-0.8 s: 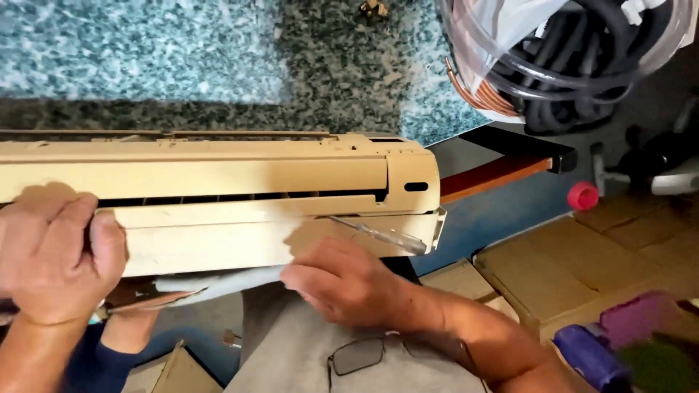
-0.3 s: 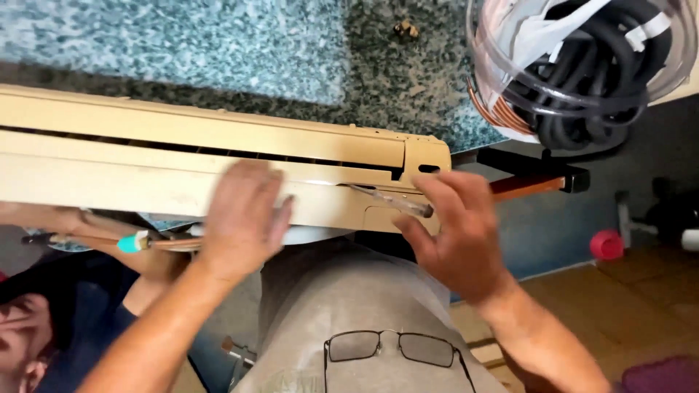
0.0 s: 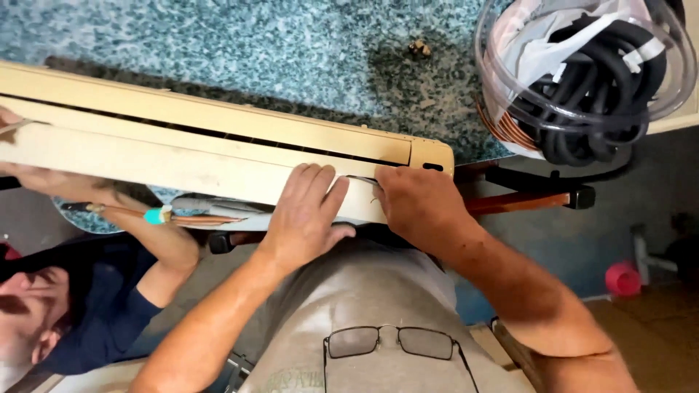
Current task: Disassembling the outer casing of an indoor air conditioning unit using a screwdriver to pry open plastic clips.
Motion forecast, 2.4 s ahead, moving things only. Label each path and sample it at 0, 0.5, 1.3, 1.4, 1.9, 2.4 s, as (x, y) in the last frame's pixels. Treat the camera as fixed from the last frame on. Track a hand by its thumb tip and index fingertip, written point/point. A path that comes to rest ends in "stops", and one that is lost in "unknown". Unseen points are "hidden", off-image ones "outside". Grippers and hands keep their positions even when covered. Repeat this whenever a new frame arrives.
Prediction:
cream indoor air conditioner unit: (205, 145) (209, 151) (215, 153) (215, 153) (189, 151) (175, 141)
left hand: (354, 227)/(348, 178) (357, 218)/(345, 174) (363, 217)/(348, 171) (362, 218)/(347, 171) (364, 220)/(344, 174) (361, 214)/(345, 170)
right hand: (378, 190)/(386, 190) (375, 201)/(378, 189) (378, 203)/(373, 183) (370, 193)/(375, 182) (272, 167)/(274, 107) (279, 155)/(280, 101)

